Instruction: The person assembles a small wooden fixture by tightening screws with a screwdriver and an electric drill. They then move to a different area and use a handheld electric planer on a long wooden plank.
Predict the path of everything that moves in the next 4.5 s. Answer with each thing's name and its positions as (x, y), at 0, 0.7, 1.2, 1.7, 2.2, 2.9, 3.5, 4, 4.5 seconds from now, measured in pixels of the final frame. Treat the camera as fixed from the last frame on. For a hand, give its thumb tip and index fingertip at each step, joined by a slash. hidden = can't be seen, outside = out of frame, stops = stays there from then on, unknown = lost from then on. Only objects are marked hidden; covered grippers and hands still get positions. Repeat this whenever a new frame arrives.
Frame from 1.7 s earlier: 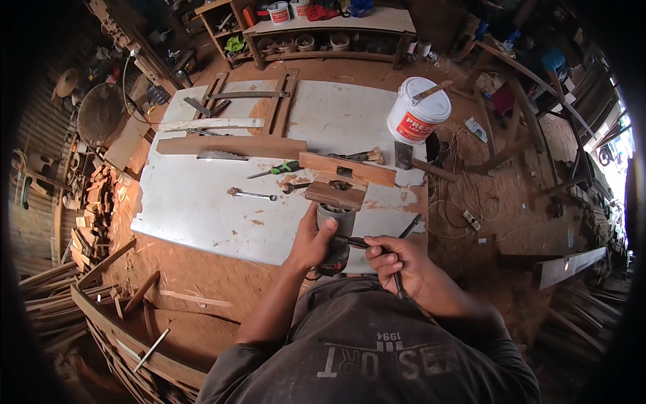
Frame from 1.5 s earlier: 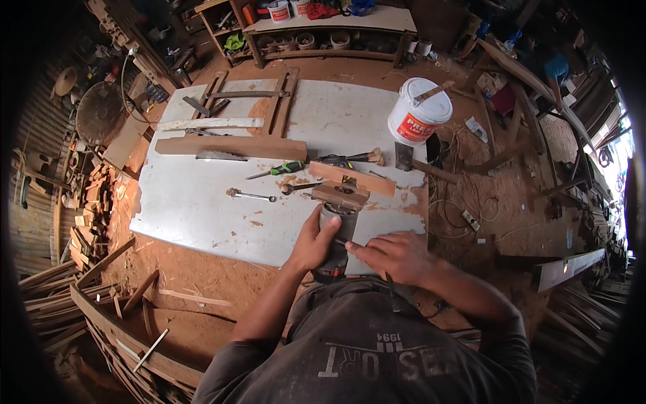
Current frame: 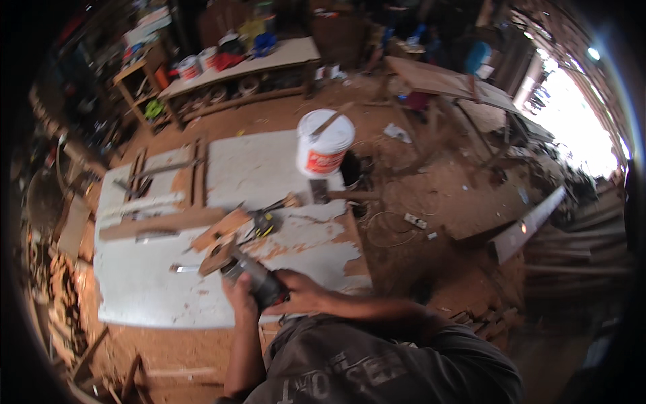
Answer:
grey trim router motor: (258, 283) (310, 264) (290, 273) (267, 292) (266, 294) (247, 308) (269, 287) (251, 295) (247, 299)
clear router base with wooden fence: (222, 250) (162, 285) (169, 277) stops
black Y-shaped socket wrench: hidden hidden hidden (336, 277) (321, 255) (314, 243) stops
silver combination wrench: (185, 269) (185, 269) (185, 269) (185, 269) (185, 269) (185, 270) (294, 277) (276, 281) (271, 281)
small dark collet nut: hidden (305, 235) (280, 246) (262, 263) (270, 274) hidden hidden (262, 278) (260, 277)
router bit with bearing tip: hidden (305, 230) (279, 240) (261, 257) (272, 268) hidden hidden (265, 272) (262, 271)
left hand: (244, 273)/(240, 258) (176, 292)/(157, 292) (289, 276)/(291, 273) (280, 298)/(270, 280) (279, 307)/(260, 289) (272, 299)/(261, 284) (276, 289)/(268, 268) (265, 298)/(258, 276) (262, 298)/(258, 278)
right hand: (270, 314)/(270, 285) (302, 282)/(313, 283) (289, 298)/(296, 294) (327, 275)/(318, 271) (321, 257)/(314, 242) (213, 268)/(206, 262) (316, 285)/(320, 287) (294, 302)/(287, 289) (292, 295)/(282, 282)

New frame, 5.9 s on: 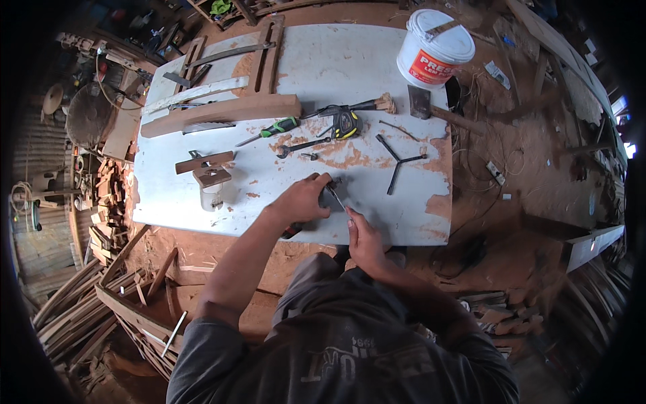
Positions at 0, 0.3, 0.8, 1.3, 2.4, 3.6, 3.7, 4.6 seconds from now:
silver combination wrench: (339, 201) (346, 197) (362, 208) stops
black open-end wrench: (304, 145) (304, 145) (298, 149) (330, 156) (347, 187) hidden hidden (351, 200)
left hand: (328, 213)/(327, 182) (345, 215)/(326, 178) (350, 200)/(318, 185) (355, 200)/(327, 180) (350, 200)/(333, 177) (346, 183)/(334, 181) (344, 184)/(333, 183) (352, 189)/(331, 183)
right hand: (351, 224)/(349, 209) (360, 218)/(356, 205) (310, 143)/(303, 136) (349, 159)/(357, 158) (357, 199)/(361, 193) (340, 224)/(353, 186) (337, 224)/(349, 185) (354, 211)/(360, 202)

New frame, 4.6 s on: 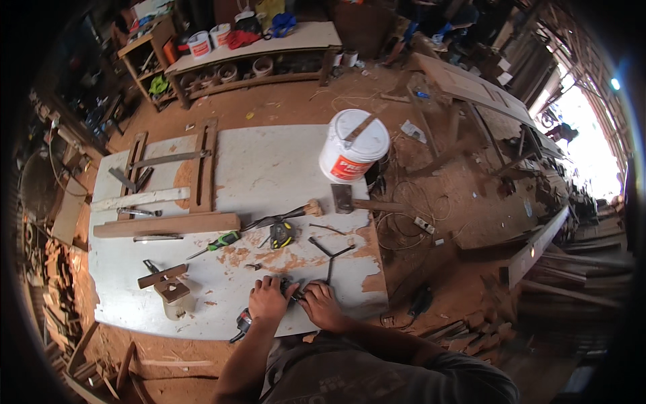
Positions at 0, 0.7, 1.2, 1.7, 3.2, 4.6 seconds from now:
grey trim router motor: (254, 311) (258, 310) (257, 311) (256, 314) (259, 313) (270, 310)
silver combination wrench: (307, 297) (307, 297) (307, 297) (302, 297) (319, 296) (319, 281)
black open-end wrench: (297, 294) (323, 299) (315, 270) stops
right hand: (302, 303)/(305, 294) (332, 312)/(336, 310) (326, 277)/(332, 278) (311, 303)/(316, 290) (330, 310)/(332, 306) (329, 301)/(330, 290)

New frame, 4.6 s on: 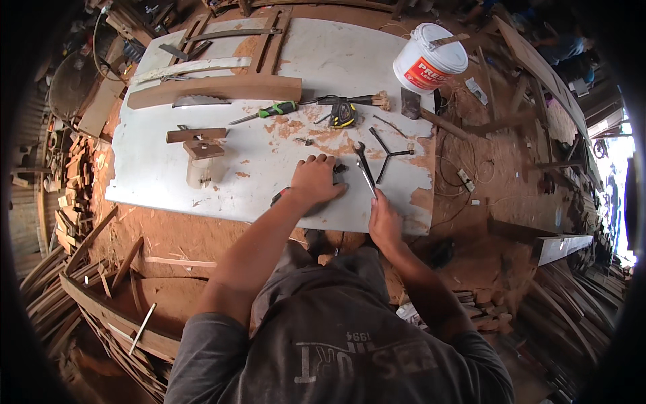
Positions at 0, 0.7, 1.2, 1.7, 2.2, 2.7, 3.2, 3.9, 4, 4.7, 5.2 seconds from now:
grey trim router motor: (308, 194) (301, 189) (306, 172) (298, 183) stops
small dark collet nut: (340, 168) (348, 176) (346, 186) hidden hidden hidden (338, 185) (347, 187) stops
router bit with bearing tip: (346, 167) hidden hidden hidden hidden hidden (346, 153) (285, 237) (271, 240) (105, 45) hidden
left hand: (341, 185)/(332, 165) (332, 179)/(328, 155) (312, 181)/(304, 150) (345, 186)/(344, 175) (344, 186)/(338, 181) (345, 185)/(340, 180) (354, 162)/(347, 162) (287, 241)/(286, 237) (274, 244)/(273, 238) (124, 159)/(121, 156) (139, 152)/(133, 145)
right hand: (370, 205)/(374, 192) (349, 174)/(349, 167) (345, 190)/(347, 181) (347, 187)/(347, 181) (346, 193)/(343, 179) (342, 196)/(349, 183) (333, 193)/(337, 187) (347, 195)/(354, 180) (327, 212)/(332, 195) (101, 117)/(104, 104) unknown

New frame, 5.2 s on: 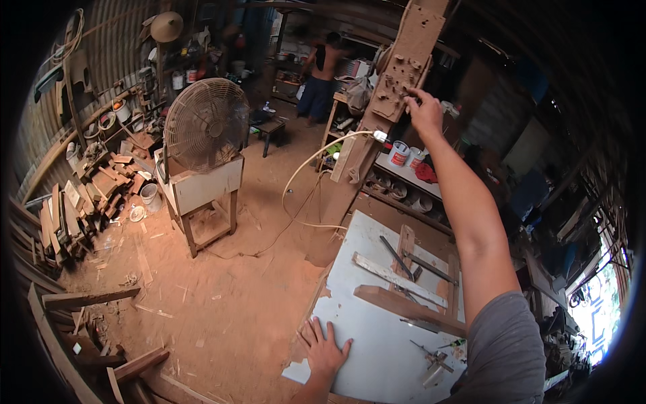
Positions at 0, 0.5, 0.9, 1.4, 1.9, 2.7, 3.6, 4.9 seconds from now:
small dark collet nut: (468, 381) (468, 381) (468, 381) (468, 381) (468, 381) (467, 381) (464, 381) (456, 366)
router bit with bearing tip: (407, 92) (406, 78) hidden hidden hidden hidden hidden hidden
slim metal router bit: hidden hidden hidden hidden (474, 360) (469, 379) (466, 379) (459, 365)
left hand: (352, 341)/(328, 324) (353, 342)/(331, 324) (354, 343)/(332, 324) (347, 340)/(324, 321) (333, 399)/(323, 397) (466, 388)/(465, 383) (465, 385)/(464, 379) (462, 380)/(457, 365)
right hand: (408, 100)/(411, 92) (404, 80)/(405, 74) (406, 87)/(406, 75) (458, 314)/(457, 312) (475, 362)/(474, 361) (472, 379)/(471, 376) (467, 382)/(468, 380) (462, 363)/(458, 363)

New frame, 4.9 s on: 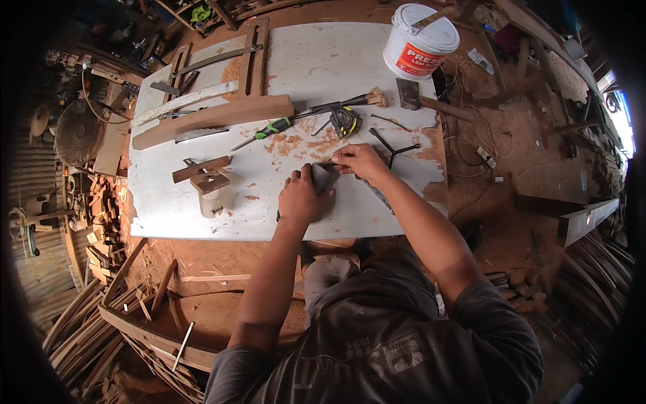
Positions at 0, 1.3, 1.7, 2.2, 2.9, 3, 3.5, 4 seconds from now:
grey trim router motor: (316, 184) (324, 218) (328, 220) stops
small dark collet nut: (331, 165) (331, 189) (333, 190) (341, 190) (330, 190) stops
slim metal router bit: (336, 163) (333, 181) (334, 183) (339, 183) (329, 182) stops
left hand: (331, 192)/(308, 166) (343, 220)/(317, 196) (348, 222)/(325, 198) (354, 223)/(334, 200) (348, 219)/(331, 201) stops
right hand: (335, 159)/(335, 159) (327, 189)/(327, 175) (341, 196)/(337, 166) (358, 191)/(347, 162) (361, 180)/(349, 156) (356, 181)/(345, 159) (334, 183)/(326, 171) (332, 179)/(324, 171)

